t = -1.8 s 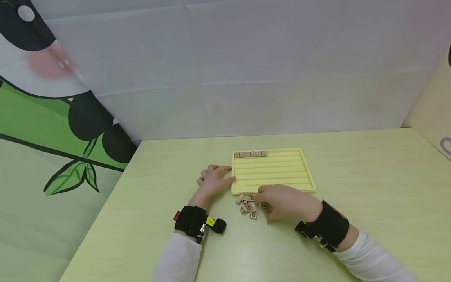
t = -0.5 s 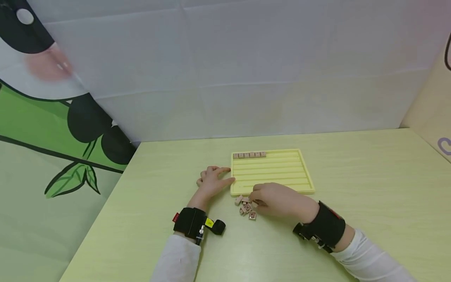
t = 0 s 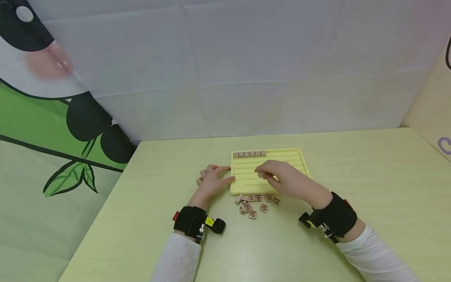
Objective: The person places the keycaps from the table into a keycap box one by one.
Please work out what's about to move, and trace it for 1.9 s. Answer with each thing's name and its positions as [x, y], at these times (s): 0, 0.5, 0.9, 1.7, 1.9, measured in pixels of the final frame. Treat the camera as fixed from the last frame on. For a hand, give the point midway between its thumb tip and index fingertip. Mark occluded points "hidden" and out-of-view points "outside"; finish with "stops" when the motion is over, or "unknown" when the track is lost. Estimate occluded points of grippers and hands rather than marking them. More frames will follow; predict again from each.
small pinkish-brown keycap: [261, 174] [262, 176] [264, 174] [267, 164] [271, 155]
right hand: [253, 175] [252, 178] [254, 173] [259, 166] [263, 158]

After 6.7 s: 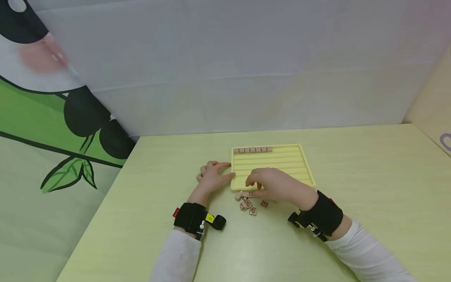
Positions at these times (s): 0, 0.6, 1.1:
small pinkish-brown keycap: [253, 211] [249, 219] [245, 227]
right hand: [243, 192] [243, 216] [240, 222]

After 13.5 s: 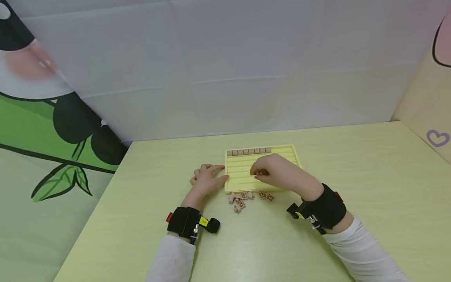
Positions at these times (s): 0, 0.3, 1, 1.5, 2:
small pinkish-brown keycap: [259, 173] [259, 166] [257, 168] [261, 161] [262, 153]
right hand: [248, 177] [248, 168] [248, 173] [250, 164] [253, 156]

